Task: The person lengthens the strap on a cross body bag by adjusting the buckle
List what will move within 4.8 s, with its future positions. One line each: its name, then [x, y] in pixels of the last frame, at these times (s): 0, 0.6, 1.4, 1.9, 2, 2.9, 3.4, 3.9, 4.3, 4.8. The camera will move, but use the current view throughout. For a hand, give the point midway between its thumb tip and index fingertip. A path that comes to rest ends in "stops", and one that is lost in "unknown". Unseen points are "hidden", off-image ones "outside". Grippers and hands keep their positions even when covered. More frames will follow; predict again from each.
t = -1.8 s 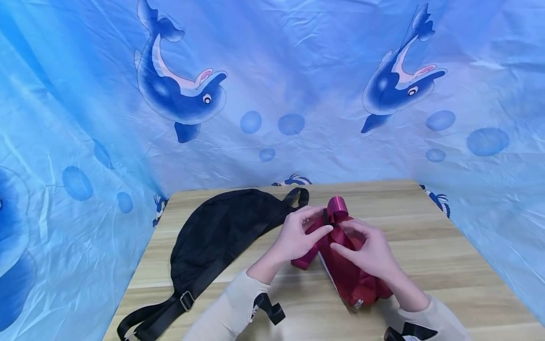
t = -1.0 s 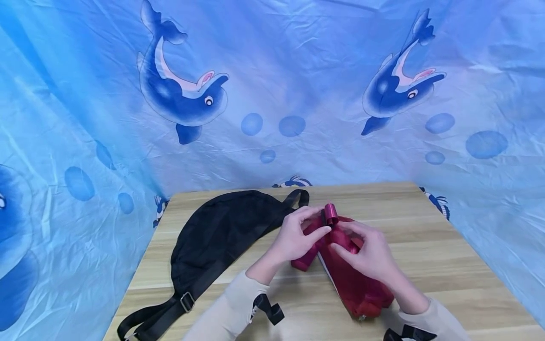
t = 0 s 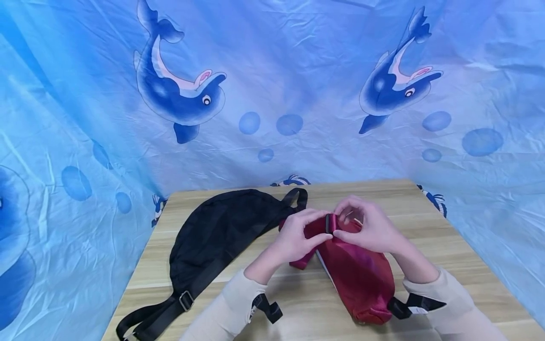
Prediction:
red cross body bag: [352, 268] [352, 267] [352, 266] [352, 266] [353, 266] [354, 273] [351, 275] [347, 278] [348, 277] [350, 268]
left hand: [328, 226] [326, 223] [329, 223] [324, 219] [325, 220] [329, 224] [326, 223] [322, 224] [321, 221] [319, 214]
right hand: [333, 225] [332, 213] [329, 212] [334, 226] [333, 232] [331, 240] [328, 244] [326, 245] [324, 239] [325, 219]

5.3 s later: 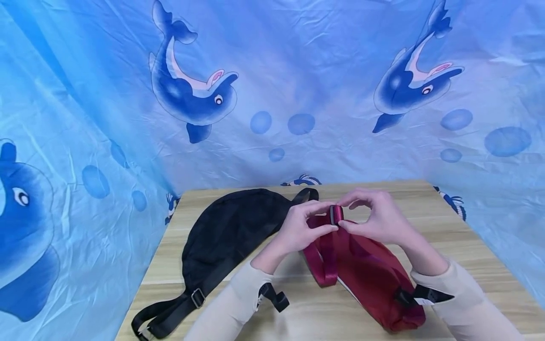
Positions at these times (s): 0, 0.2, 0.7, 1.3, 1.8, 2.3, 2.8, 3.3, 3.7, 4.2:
right hand: [336, 216] [342, 210] [343, 199] [349, 191] [347, 193] [352, 193] [344, 222] [340, 226] [335, 229] [335, 232]

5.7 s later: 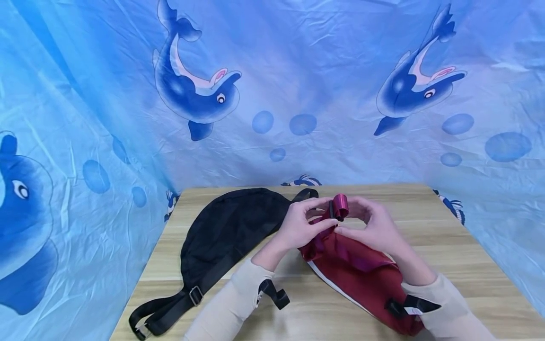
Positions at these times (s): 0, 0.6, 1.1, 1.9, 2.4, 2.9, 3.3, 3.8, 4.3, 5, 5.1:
right hand: [334, 218] [331, 224] [329, 229] [343, 210] [340, 195] [342, 193] [351, 192] [332, 224] [326, 224] stops

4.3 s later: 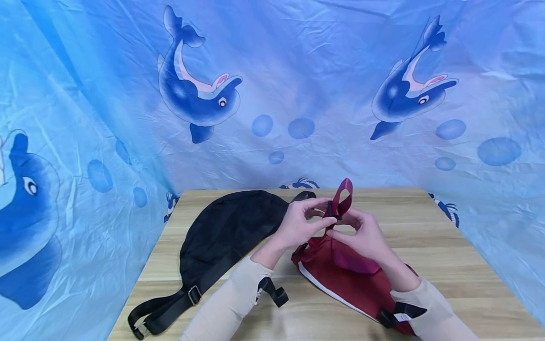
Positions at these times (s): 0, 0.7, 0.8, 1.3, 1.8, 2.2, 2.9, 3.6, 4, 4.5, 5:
right hand: [325, 226] [326, 229] [326, 229] [328, 243] [330, 247] [333, 212] [330, 218] [332, 212] [335, 203] stops

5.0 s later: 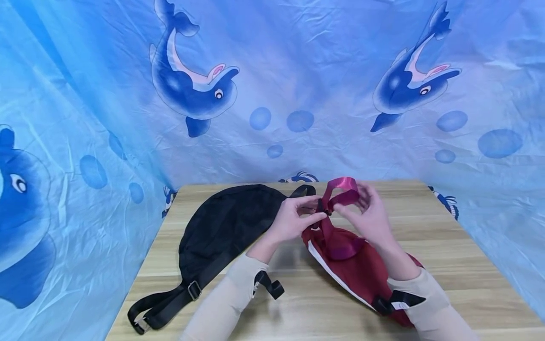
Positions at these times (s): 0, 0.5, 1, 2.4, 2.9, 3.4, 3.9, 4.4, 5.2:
left hand: [322, 207] [316, 203] [315, 201] [318, 203] [320, 207] [317, 203] [314, 198] [319, 211] [318, 213]
right hand: [337, 197] [321, 225] [323, 236] [319, 226] [316, 228] [317, 228] [321, 229] [322, 215] [326, 206]

